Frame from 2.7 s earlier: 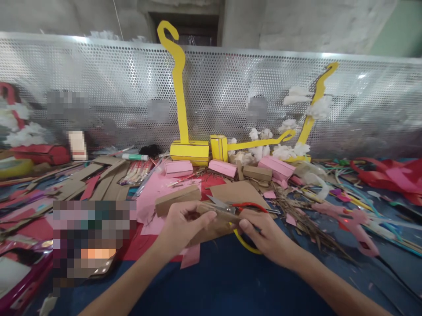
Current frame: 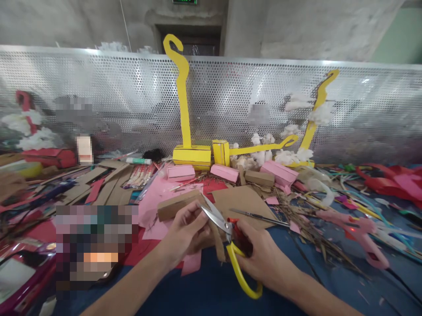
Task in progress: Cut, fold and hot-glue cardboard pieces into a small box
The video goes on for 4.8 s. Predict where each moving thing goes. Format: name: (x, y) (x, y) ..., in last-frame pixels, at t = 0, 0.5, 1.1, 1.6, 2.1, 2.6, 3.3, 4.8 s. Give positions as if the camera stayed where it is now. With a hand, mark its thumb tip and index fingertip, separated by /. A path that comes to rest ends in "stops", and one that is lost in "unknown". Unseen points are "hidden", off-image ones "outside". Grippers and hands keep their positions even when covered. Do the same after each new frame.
scissors with yellow and red handles: (229, 231) (233, 227) (229, 230) (229, 226) (230, 227) (232, 226) (237, 221) (243, 215)
narrow brown cardboard strip: (216, 235) (217, 231) (218, 236) (218, 232) (218, 243) (218, 241) (205, 217) (205, 209)
left hand: (212, 212)/(211, 215) (209, 210)/(206, 211) (213, 215)/(214, 213) (209, 210)/(210, 213) (212, 215)/(214, 220) (212, 212)/(214, 217) (207, 206)/(207, 214) (208, 209)/(212, 216)
right hand: (228, 250)/(239, 247) (230, 248)/(237, 235) (228, 252)/(236, 246) (234, 243)/(238, 241) (230, 248)/(233, 240) (229, 244)/(237, 243) (236, 241)/(244, 228) (238, 229)/(250, 227)

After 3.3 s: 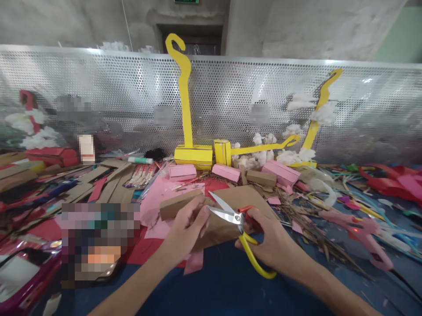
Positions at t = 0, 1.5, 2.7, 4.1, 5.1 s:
scissors with yellow and red handles: (239, 220) (245, 215) (238, 229) (249, 215) (243, 217)
narrow brown cardboard strip: (207, 216) (208, 209) (202, 221) (201, 224) (209, 225)
left hand: (209, 205)/(209, 214) (210, 209)/(215, 215) (208, 218)/(214, 224) (208, 202)/(217, 206) (214, 207)/(210, 212)
right hand: (239, 240)/(246, 228) (240, 228)/(252, 226) (234, 246)/(249, 240) (240, 222)/(246, 219) (237, 234)/(244, 224)

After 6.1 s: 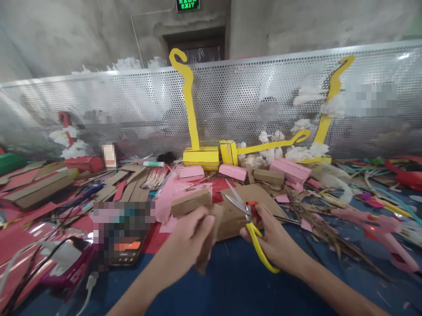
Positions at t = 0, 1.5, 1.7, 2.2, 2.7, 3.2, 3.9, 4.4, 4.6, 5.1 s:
scissors with yellow and red handles: (248, 213) (236, 226) (236, 227) (237, 225) (241, 221) (239, 224) (256, 212) (254, 212) (252, 214) (250, 214)
narrow brown cardboard strip: (209, 237) (215, 216) (216, 217) (220, 217) (224, 218) (222, 218) (218, 205) (216, 207) (214, 205) (217, 212)
left hand: (212, 215)/(211, 230) (218, 207)/(219, 210) (219, 207)/(220, 209) (216, 205)/(218, 207) (218, 205)/(219, 205) (222, 211)/(224, 211) (213, 201)/(214, 199) (221, 208)/(214, 191) (215, 201)/(215, 200) (215, 204)/(217, 204)
right hand: (242, 227)/(250, 220) (238, 248)/(244, 241) (237, 246)/(243, 241) (240, 239)/(248, 242) (241, 241)/(246, 231) (238, 245)/(245, 237) (246, 220)/(253, 223) (246, 219)/(248, 220) (243, 222)/(249, 221) (242, 224)/(249, 224)

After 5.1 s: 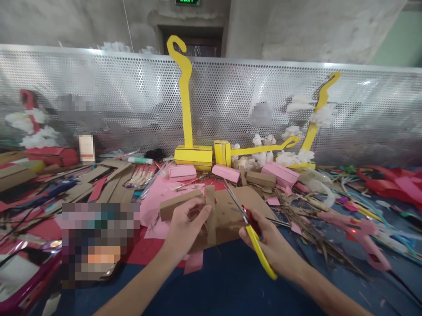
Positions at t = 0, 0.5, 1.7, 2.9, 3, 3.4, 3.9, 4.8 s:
scissors with yellow and red handles: (245, 218) (237, 224) (229, 227) (232, 230) stops
narrow brown cardboard strip: (211, 215) (209, 209) (209, 209) (217, 225) (217, 225) (223, 235) (224, 234) (225, 239)
left hand: (210, 206)/(211, 207) (207, 201)/(204, 202) (211, 203)/(210, 209) (214, 211)/(215, 222) (214, 210)/(216, 222) (222, 221)/(224, 230) (221, 217)/(223, 228) (223, 217)/(222, 224)
right hand: (238, 228)/(244, 228) (235, 242)/(237, 234) (237, 252)/(239, 249) (227, 256)/(238, 242) (227, 253)/(237, 242) (227, 264)/(235, 230) (234, 252)/(234, 237) (232, 249)/(236, 237)

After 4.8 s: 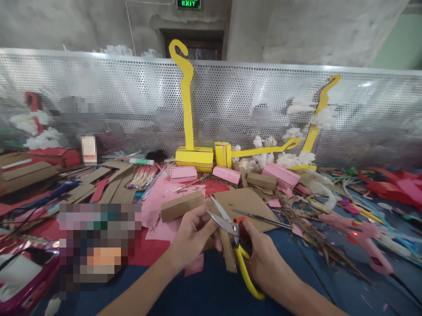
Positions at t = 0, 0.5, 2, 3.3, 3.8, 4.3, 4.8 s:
narrow brown cardboard strip: (226, 241) (227, 245) (229, 251) (232, 252) (230, 264) (229, 265) (230, 270)
left hand: (224, 218)/(223, 226) (229, 226)/(230, 230) (227, 222)/(232, 227) (226, 222)/(231, 222) (233, 227)/(238, 230) (232, 228)/(239, 227) (233, 231)/(238, 236)
right hand: (233, 251)/(237, 239) (239, 254)/(239, 233) (238, 248)/(243, 238) stops

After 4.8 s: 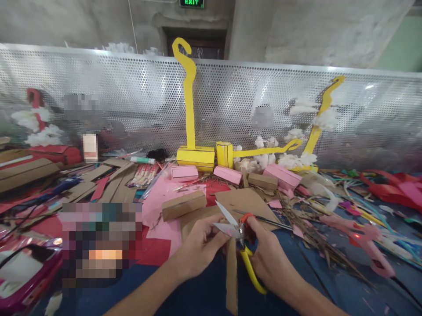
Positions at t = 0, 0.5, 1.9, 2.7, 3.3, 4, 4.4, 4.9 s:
scissors with yellow and red handles: (241, 232) (240, 233) (245, 232) (246, 236) (248, 222) (226, 265) (230, 245) (227, 259)
narrow brown cardboard strip: (231, 270) (232, 272) (212, 223) (210, 229) (212, 228) hidden hidden hidden
left hand: (235, 232)/(240, 236) (239, 233)/(242, 239) (222, 225)/(231, 234) (221, 225)/(227, 240) (218, 215)/(219, 229) (207, 214)/(208, 220) stops
right hand: (240, 249)/(243, 237) (243, 251)/(238, 231) (249, 256)/(250, 239) (238, 256)/(258, 245) (243, 233)/(256, 234) (232, 287)/(231, 265) (228, 270)/(237, 255) (229, 286)/(238, 266)

